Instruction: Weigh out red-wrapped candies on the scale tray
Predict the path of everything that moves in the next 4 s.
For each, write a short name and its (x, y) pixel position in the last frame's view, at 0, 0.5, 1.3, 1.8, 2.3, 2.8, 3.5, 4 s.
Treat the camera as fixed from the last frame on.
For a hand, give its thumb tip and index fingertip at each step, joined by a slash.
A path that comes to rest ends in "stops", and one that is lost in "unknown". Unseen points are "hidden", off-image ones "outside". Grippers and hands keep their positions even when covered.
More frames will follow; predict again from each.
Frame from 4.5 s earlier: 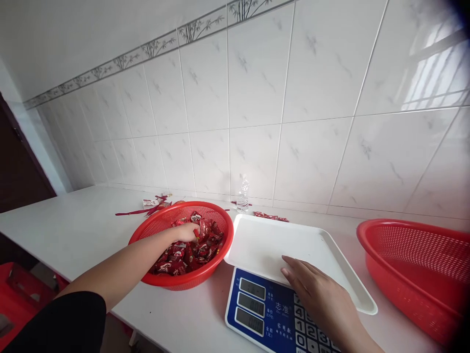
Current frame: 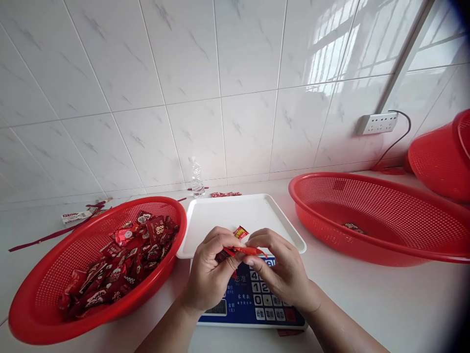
bright red candy with gold lettering: (248, 251) (255, 252) (259, 255) (258, 251) (250, 241) (253, 246) (264, 256) (264, 253)
dark red wrapped candy: (222, 256) (225, 259) (227, 257) (227, 256) (223, 251) (226, 253) (233, 260) (233, 259)
left hand: (246, 253)/(248, 253) (250, 255)/(249, 251) (252, 257)/(243, 250) (250, 252)/(242, 245) (241, 245)/(234, 241) (249, 248)/(246, 248) (257, 259)/(250, 259) (256, 254)/(247, 257)
right hand: (247, 259)/(248, 253) (247, 262)/(251, 257) (247, 258)/(255, 266) (251, 250)/(254, 263) (248, 247)/(243, 245) (250, 253)/(251, 253) (249, 254)/(260, 270) (252, 248)/(256, 266)

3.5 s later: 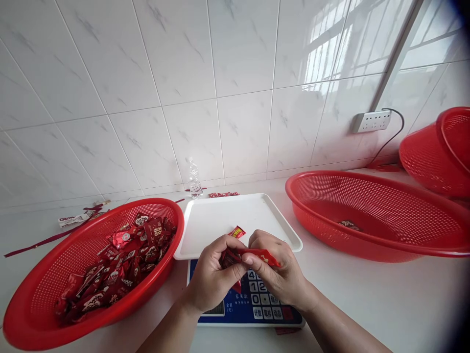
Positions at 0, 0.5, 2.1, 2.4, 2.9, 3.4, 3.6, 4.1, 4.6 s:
bright red candy with gold lettering: (258, 256) (258, 252) (254, 222) (261, 233) stops
dark red wrapped candy: (229, 260) (229, 259) (212, 244) (213, 236) (235, 242) (248, 227) (241, 238) (241, 233) (239, 243)
left hand: (253, 259)/(246, 258) (252, 254)/(243, 257) (202, 224)/(208, 221) (220, 229)/(207, 213) (245, 246)/(225, 215) (226, 236)/(216, 214) (225, 237)/(219, 217) (227, 236)/(221, 217) (231, 242)/(227, 221)
right hand: (244, 254)/(256, 270) (247, 247)/(252, 266) (250, 223)/(258, 229) (255, 221)/(258, 209) (249, 232)/(250, 242) (265, 223)/(258, 223) (253, 230)/(243, 230) (245, 232)/(243, 233) (249, 228)/(248, 219)

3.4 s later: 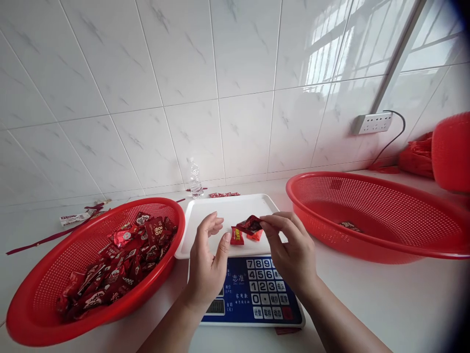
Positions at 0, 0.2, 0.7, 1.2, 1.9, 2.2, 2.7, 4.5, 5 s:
dark red wrapped candy: (250, 226) (243, 237) (242, 232) (243, 244) stops
dark red candy with white logo: hidden hidden hidden hidden hidden hidden (157, 218) (220, 235) (220, 235)
left hand: (226, 235)/(217, 214) (226, 237)/(220, 216) (228, 236)/(222, 216) (232, 242)/(228, 220) (149, 274)/(148, 266) (150, 245)/(144, 244) (166, 219)/(167, 220) (152, 261)/(156, 249) (173, 214)/(170, 209)
right hand: (266, 223)/(259, 222) (253, 230)/(244, 230) (245, 232)/(243, 233) (250, 228)/(248, 219) (244, 234)/(240, 229) (246, 232)/(241, 228) (249, 228)/(243, 225) (268, 222)/(259, 230) (265, 222)/(257, 229)

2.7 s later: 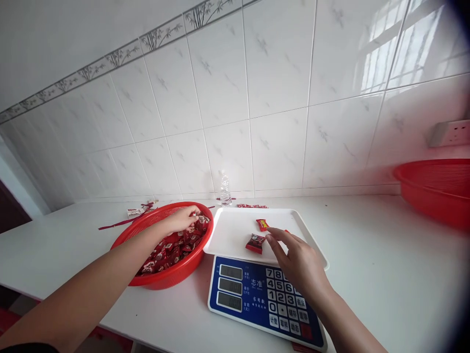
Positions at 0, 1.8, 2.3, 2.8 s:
dark red candy with white logo: (195, 215) (241, 236) (241, 236) hidden
left hand: (200, 219)/(201, 219) (186, 251)/(190, 243) (206, 216)/(203, 211) (280, 232)/(272, 221)
right hand: (268, 234)/(265, 233) (284, 231)/(278, 238) (282, 231)/(276, 238) (289, 228)/(280, 231)

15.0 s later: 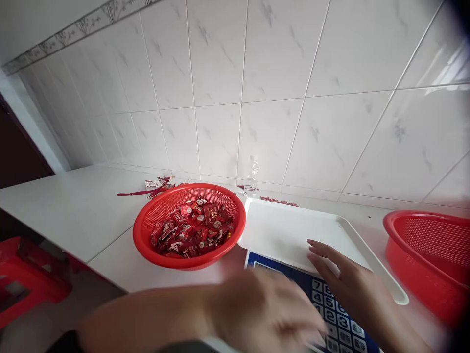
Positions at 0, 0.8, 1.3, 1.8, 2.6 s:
right hand: (309, 254)/(307, 244) (320, 251)/(311, 243) (320, 251)/(311, 244) (325, 250)/(313, 243) (332, 246)/(317, 236)

